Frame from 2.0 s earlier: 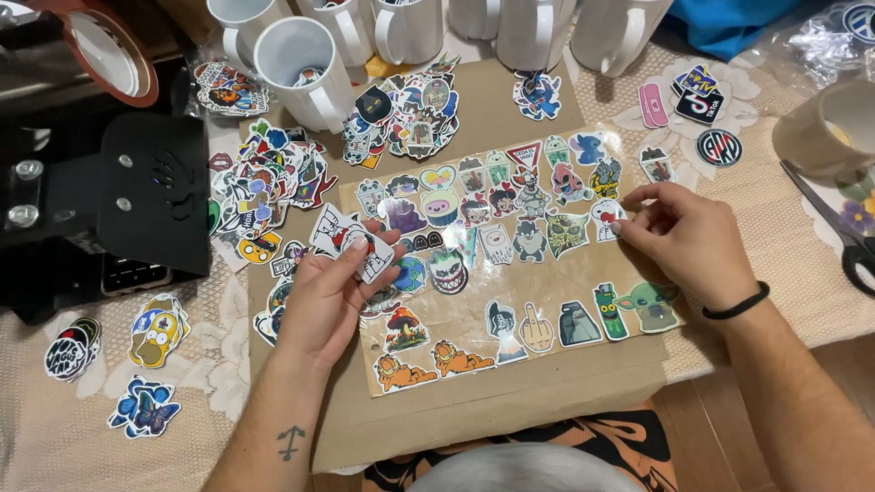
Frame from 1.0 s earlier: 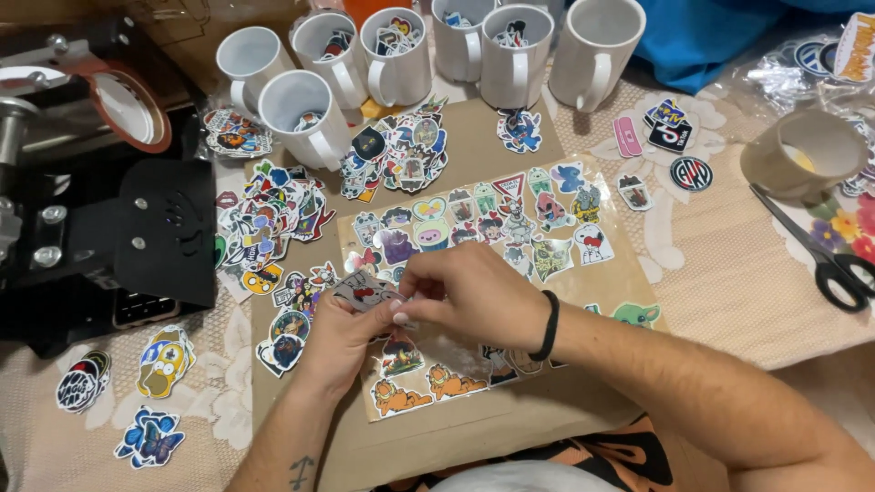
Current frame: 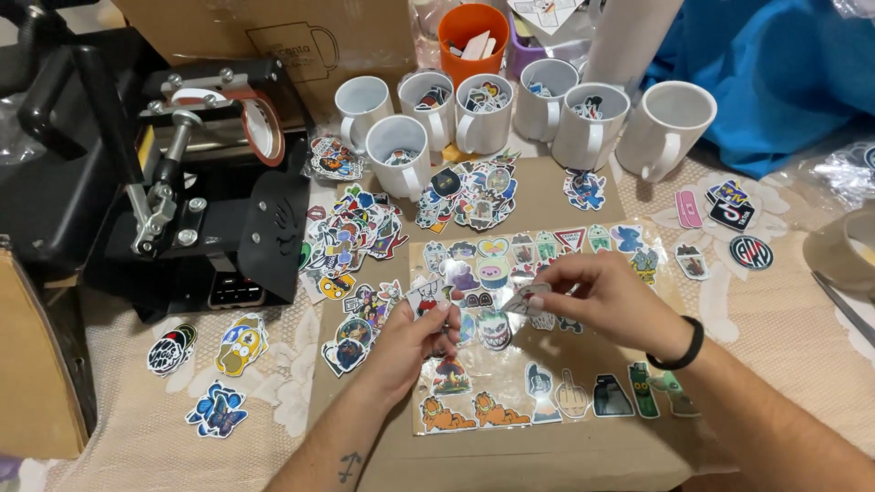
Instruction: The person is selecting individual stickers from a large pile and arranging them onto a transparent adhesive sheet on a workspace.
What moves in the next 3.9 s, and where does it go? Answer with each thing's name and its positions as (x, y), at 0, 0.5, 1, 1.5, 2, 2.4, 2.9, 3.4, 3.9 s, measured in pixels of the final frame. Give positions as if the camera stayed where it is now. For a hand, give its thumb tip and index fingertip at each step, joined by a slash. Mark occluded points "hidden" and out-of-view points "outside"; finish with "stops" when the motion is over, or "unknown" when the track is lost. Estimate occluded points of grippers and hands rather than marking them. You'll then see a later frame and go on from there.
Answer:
handful of stickers: (427, 297) (406, 295) (398, 301) (392, 308) (389, 311) (393, 307) (397, 296) (385, 291) (387, 287)
left hand: (447, 302)/(455, 311) (426, 289)/(423, 314) (412, 294)/(407, 313) (406, 300)/(405, 316) (404, 299)/(404, 324) (407, 297)/(397, 321) (411, 290)/(407, 312) (399, 286)/(398, 306) (400, 283)/(391, 290)
right hand: (534, 303)/(528, 294) (450, 236)/(462, 230) (524, 11)/outside (507, 20)/(511, 18) (576, 29)/(582, 8) (626, 40)/(625, 31) unknown

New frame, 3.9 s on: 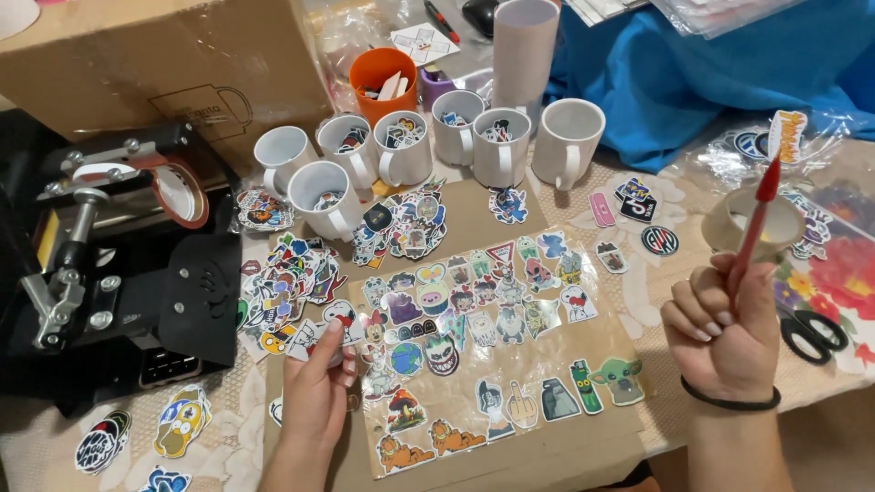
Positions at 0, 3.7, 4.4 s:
handful of stickers: (325, 331) (393, 339) (358, 333)
left hand: (338, 324)/(331, 333) (409, 331)/(415, 358) (375, 321)/(383, 327)

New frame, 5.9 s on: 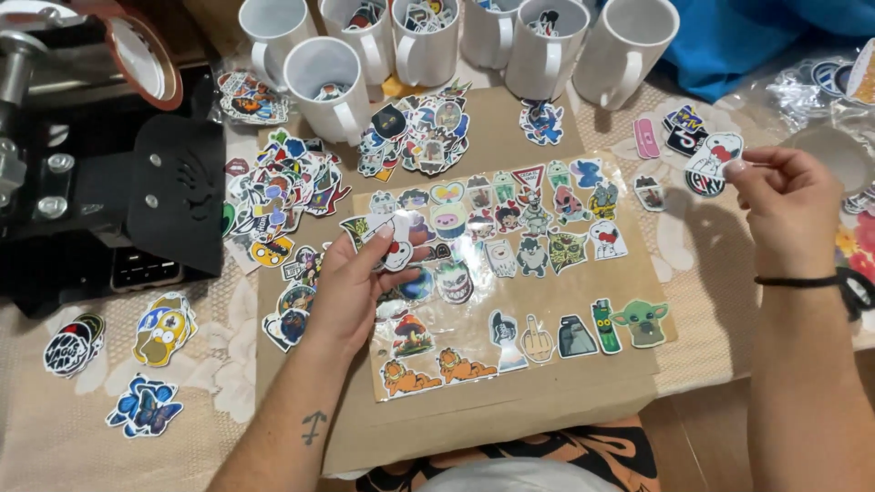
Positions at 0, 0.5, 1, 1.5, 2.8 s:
handful of stickers: (381, 239) (380, 243) (377, 241) (397, 244) (409, 252)
Snoopy sticker with red heart: (715, 154) (684, 137) (640, 145) (693, 241) (688, 241)
left hand: (389, 230)/(397, 228) (396, 235)/(399, 229) (396, 239)/(382, 242) (414, 251)/(386, 255) (415, 255)/(394, 262)
right hand: (727, 167)/(743, 158) (701, 149)/(714, 131) (655, 156)/(658, 133) (712, 249)/(718, 231) (722, 240)/(710, 198)

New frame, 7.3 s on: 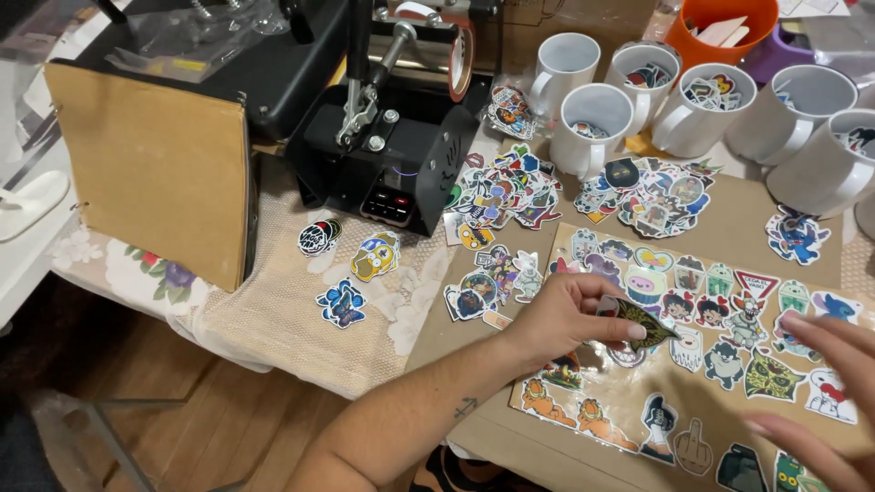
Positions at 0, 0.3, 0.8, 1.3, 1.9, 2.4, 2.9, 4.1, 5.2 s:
handful of stickers: (623, 318) (610, 319) (613, 309) (569, 288) (562, 292) (559, 291) (570, 289) (606, 316) (583, 271)
dark green Yoda sticker: (648, 325) (647, 331) (645, 322) (600, 298) (595, 306) (594, 306) (604, 299) (749, 326) (849, 438)
white mug with stickers: (793, 112) (793, 112) (793, 112) (782, 103) (787, 102) outside (821, 36) (750, 141) (750, 141)
left hand: (638, 335)/(627, 314) (637, 345)/(626, 310) (630, 327)/(625, 308) (589, 297)/(579, 281) (582, 302)/(571, 286) (581, 302)/(569, 283) (592, 298)/(579, 283) (626, 336)/(614, 316) (584, 281)/(588, 266)
right hand: (748, 426)/(789, 308) (680, 336)/(673, 309) (672, 333)/(669, 292) (759, 131)/(785, 121) (783, 120)/(778, 145) outside (838, 34)/(834, 43) (749, 343)/(755, 329) outside

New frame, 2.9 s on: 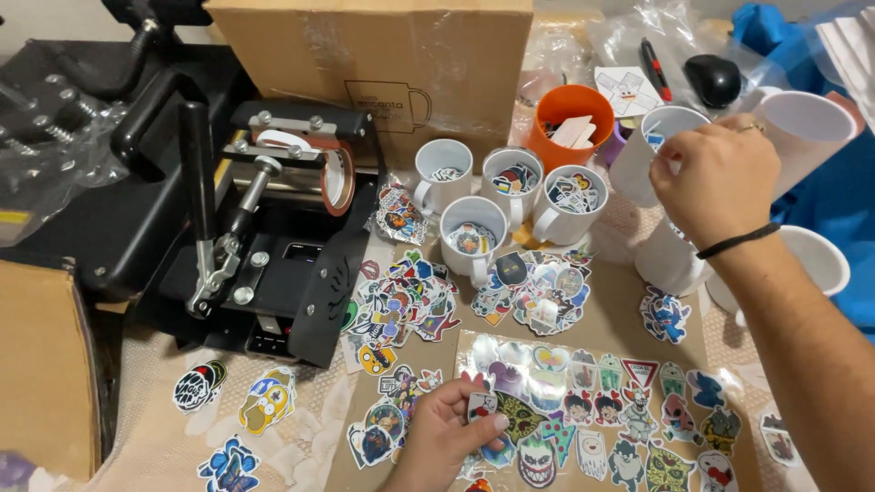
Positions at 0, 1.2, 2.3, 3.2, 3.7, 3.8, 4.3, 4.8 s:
handful of stickers: (483, 407) (512, 460) (488, 400) (467, 373) (468, 374) (469, 375) (473, 388) outside
dark green Yoda sticker: (517, 414) (640, 475) outside outside outside outside outside outside
white mug with stickers: (656, 153) (627, 233) stops
left hand: (504, 417)/(492, 396) (534, 481)/(521, 458) (490, 413)/(492, 392) (467, 387)/(469, 366) (468, 389)/(471, 362) (469, 391)/(472, 363) (470, 398)/(474, 377) outside
right hand: (669, 152)/(668, 158) (643, 488)/(644, 477) outside outside outside/(543, 477) outside/(542, 474) outside/(540, 469) outside

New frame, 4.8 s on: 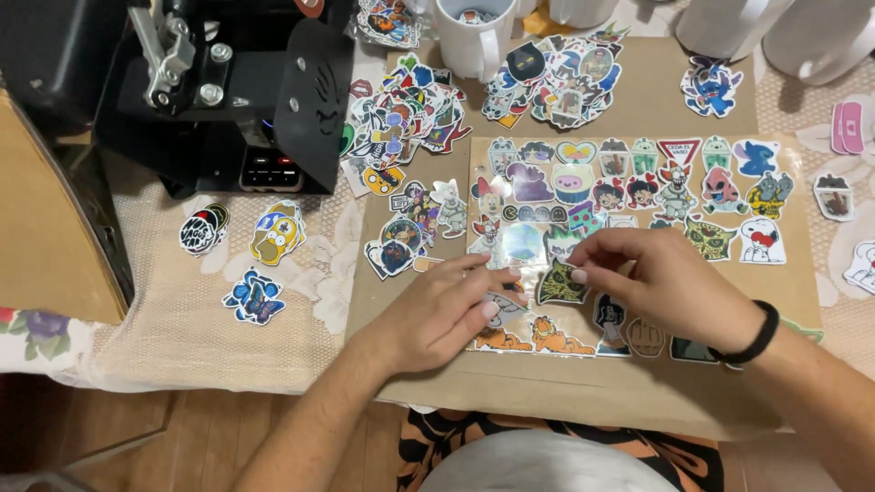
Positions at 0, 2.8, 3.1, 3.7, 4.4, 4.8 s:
clown sticker: (448, 208) (448, 208) (448, 208) (450, 220) (779, 187) outside
left hand: (490, 306)/(514, 285) (405, 273)/(379, 249) (405, 277)/(393, 254) (402, 270)/(386, 225) (390, 251)/(380, 225) (390, 247)/(382, 225)
right hand: (577, 273)/(574, 273) (733, 238)/(746, 191) (557, 284)/(548, 245) (439, 205)/(424, 187) (843, 169)/(825, 145) outside

